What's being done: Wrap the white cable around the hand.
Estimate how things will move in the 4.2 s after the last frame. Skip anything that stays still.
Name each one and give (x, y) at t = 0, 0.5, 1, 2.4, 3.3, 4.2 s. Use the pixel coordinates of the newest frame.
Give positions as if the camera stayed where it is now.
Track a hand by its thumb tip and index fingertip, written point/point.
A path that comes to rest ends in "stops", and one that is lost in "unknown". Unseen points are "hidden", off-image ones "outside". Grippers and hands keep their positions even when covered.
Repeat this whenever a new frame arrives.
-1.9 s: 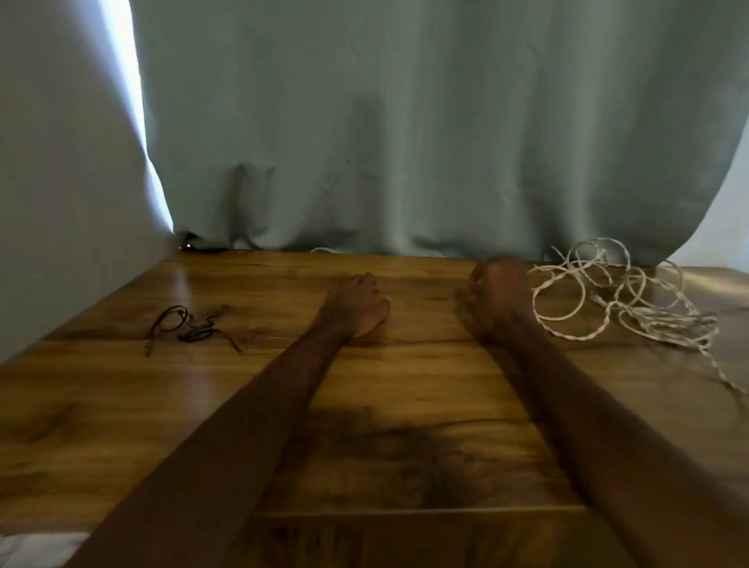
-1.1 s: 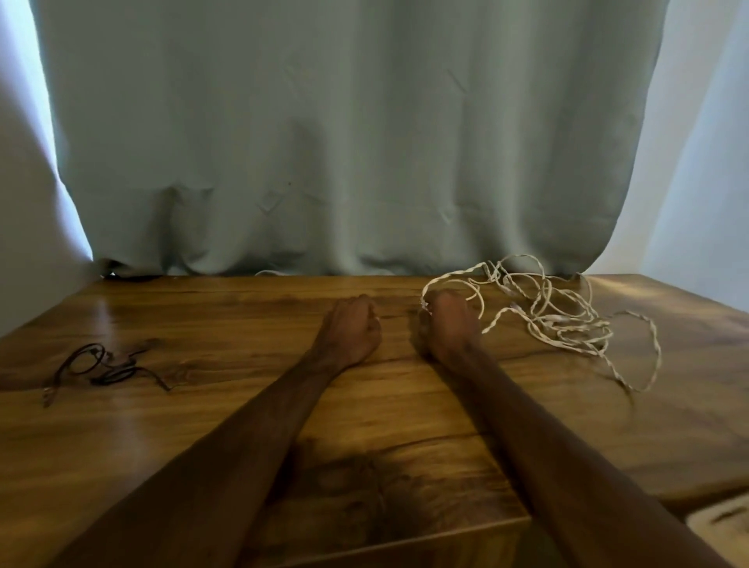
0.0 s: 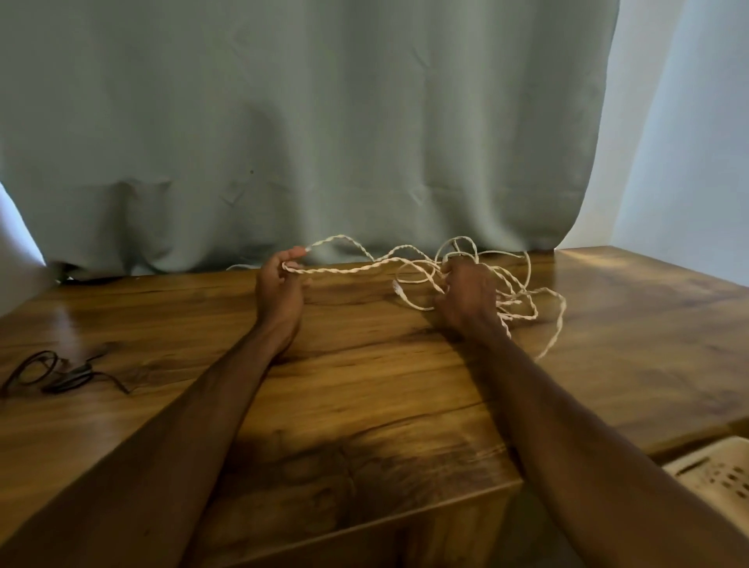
white twisted cable: (363, 262) (394, 323) (381, 273) (365, 241) (339, 257) (333, 223)
tangled white cable: (509, 293) (496, 298) (511, 299) (521, 304) (518, 294) (532, 296)
left hand: (293, 272)/(307, 254) (413, 299)/(404, 297) (343, 281)/(345, 271) (338, 243)/(344, 255) (374, 264)/(374, 265) (289, 218)/(293, 240)
right hand: (440, 297)/(444, 277) (375, 297)/(373, 273) (426, 287)/(418, 272) (421, 264)/(427, 274) (400, 267)/(395, 266) (450, 282)/(447, 271)

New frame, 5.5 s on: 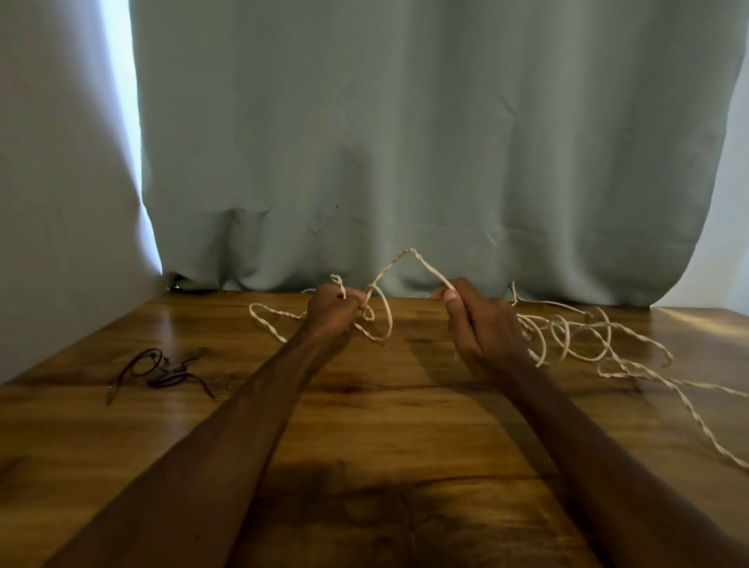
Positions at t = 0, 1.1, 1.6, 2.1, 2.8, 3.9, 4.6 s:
white twisted cable: (377, 287) (387, 312) (392, 320) (397, 323) (383, 268) (450, 289) (454, 256)
tangled white cable: (597, 345) (597, 345) (597, 345) (589, 347) (593, 347) (578, 357) (578, 357)
left hand: (360, 301)/(368, 303) (361, 303)/(355, 290) (395, 308)/(407, 305) (371, 310)/(370, 283) (361, 282)/(366, 278) (453, 287)/(451, 286) (438, 255)/(451, 296)
right hand: (455, 288)/(440, 294) (481, 291)/(465, 275) (452, 327)/(455, 328) (457, 342)/(471, 323) (500, 325)/(507, 309) (507, 279)/(495, 277) (491, 271)/(486, 272)

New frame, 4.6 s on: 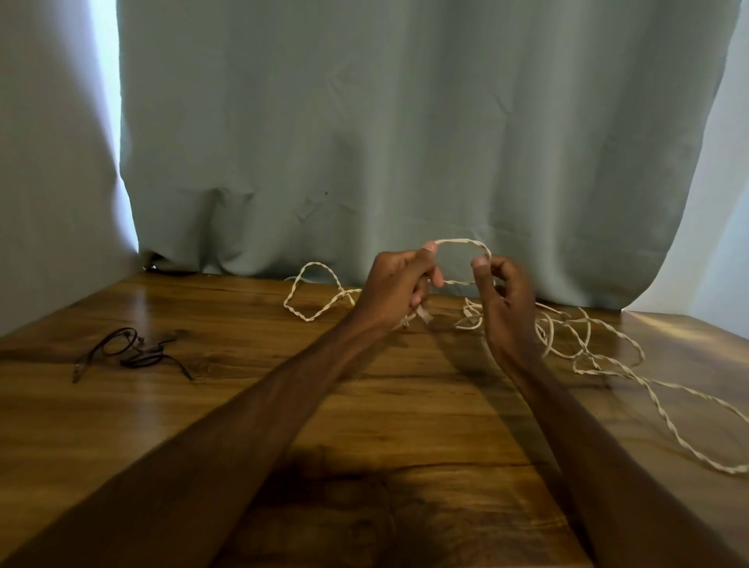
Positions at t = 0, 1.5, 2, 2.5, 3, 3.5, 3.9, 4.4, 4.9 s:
white twisted cable: (445, 246) (390, 275) (395, 287) (354, 296) (368, 283) (366, 295) (339, 308) (367, 322) (357, 309)
left hand: (430, 244)/(440, 285) (335, 229)/(350, 245) (393, 260)/(384, 291) (378, 296)/(388, 276) (354, 300)/(363, 278) (346, 300)/(353, 282) (335, 304)/(332, 285) (388, 290)/(400, 349) (376, 290)/(396, 285)
right hand: (480, 263)/(474, 264) (441, 351)/(433, 312) (410, 276)/(401, 268) (371, 295)/(368, 308) (350, 321)/(343, 339) (358, 325)/(358, 349) (355, 320)/(339, 338) (389, 292)/(383, 301) (362, 341)/(363, 347)

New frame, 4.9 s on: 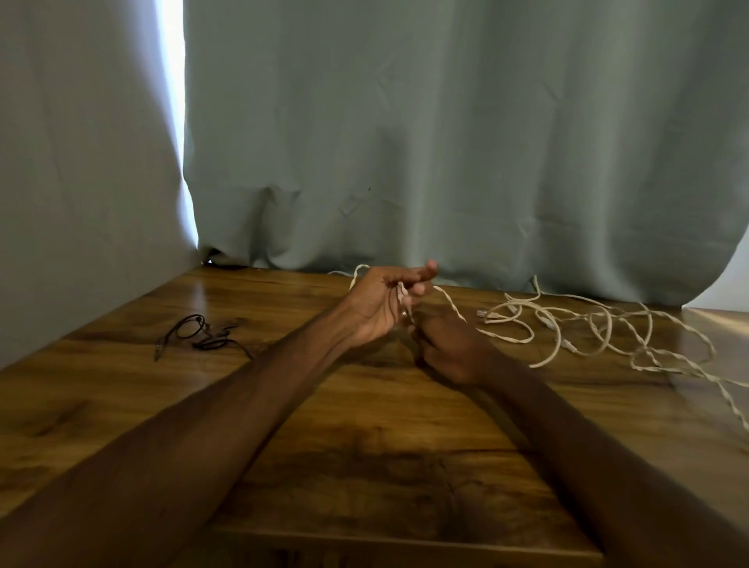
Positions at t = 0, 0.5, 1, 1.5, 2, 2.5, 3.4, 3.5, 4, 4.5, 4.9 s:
white twisted cable: (405, 300) (379, 301) (386, 293) (415, 303) (424, 319) (376, 306) (395, 288) (402, 292) (429, 318) (408, 297) (380, 291)
left hand: (424, 281)/(444, 277) (379, 283)/(384, 277) (403, 297)/(409, 278) (425, 269)/(438, 320) (446, 294)/(472, 290) (377, 274)/(392, 272) (420, 273)/(392, 302) (435, 282)/(403, 311) (441, 278)/(436, 292) (416, 275)/(433, 271) (373, 269)/(378, 262)
right hand: (410, 332)/(410, 338) (386, 325)/(386, 347) (409, 300)/(406, 319) (434, 280)/(437, 285) (439, 324)/(428, 327) (397, 324)/(394, 343) (451, 280)/(436, 288) (452, 273)/(439, 284) (453, 287)/(442, 296) (404, 315)/(409, 328) (396, 312)/(388, 322)

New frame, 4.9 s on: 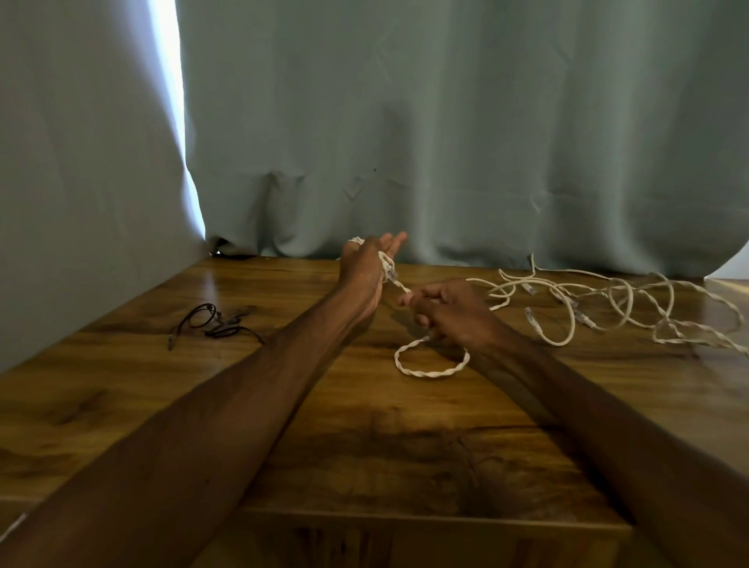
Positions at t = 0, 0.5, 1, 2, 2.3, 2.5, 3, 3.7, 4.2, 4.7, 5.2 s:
white twisted cable: (390, 272) (378, 254) (390, 254) (385, 241) (354, 239) (355, 252) (383, 273) (408, 287) (407, 289) (407, 279) (379, 279)
left hand: (382, 251)/(386, 243) (386, 246)/(383, 230) (428, 247)/(398, 278) (362, 223)/(354, 255) (323, 231)/(318, 251) (341, 243)/(337, 263) (401, 272)/(396, 298) (430, 274)/(419, 293) (428, 258)/(427, 279) (419, 257)/(432, 246) (384, 260)/(390, 252)
right hand: (406, 293)/(399, 303) (398, 300)/(393, 310) (450, 266)/(444, 267) (463, 298)/(479, 307) (462, 284)/(450, 285) (464, 281)/(460, 279) (415, 290)/(404, 238) (429, 257)/(428, 266) (432, 258)/(431, 277) (407, 306)/(405, 313) (404, 300)/(403, 315)

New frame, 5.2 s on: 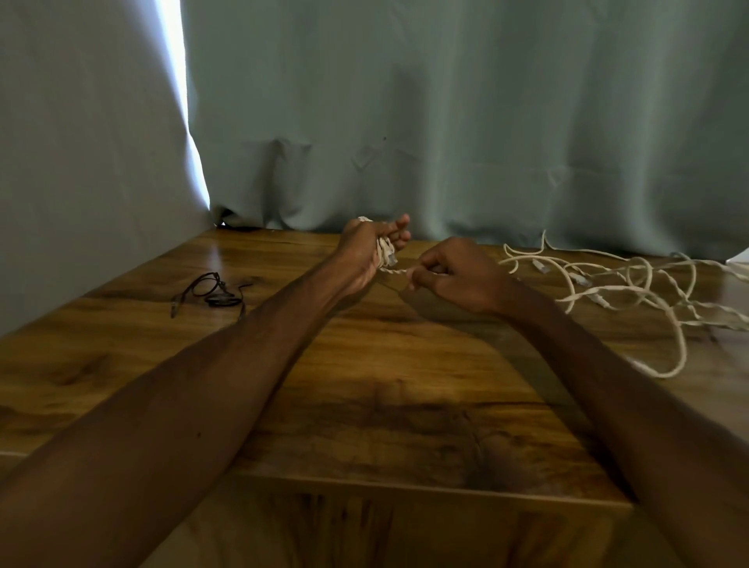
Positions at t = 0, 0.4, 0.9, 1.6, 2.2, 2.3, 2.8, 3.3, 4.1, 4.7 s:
white twisted cable: (387, 252) (413, 264) (424, 261) (398, 246) (366, 221) (360, 222) (420, 265) (423, 234) (382, 225) (413, 262)
left hand: (393, 232)/(399, 224) (434, 240)/(438, 261) (442, 228)/(454, 280) (401, 218)/(411, 217) (385, 216)/(399, 244) (381, 220)/(385, 254) (443, 231)/(444, 290) (444, 197)/(474, 223) (394, 216)/(405, 232) (428, 208)/(414, 280)
right hand: (413, 273)/(412, 289) (434, 240)/(428, 250) (447, 237)/(439, 234) (408, 280)/(419, 291) (417, 270)/(418, 276) (424, 266)/(426, 275) (458, 217)/(456, 223) (446, 281)/(445, 250) (405, 268)/(400, 264) (413, 272)/(428, 230)

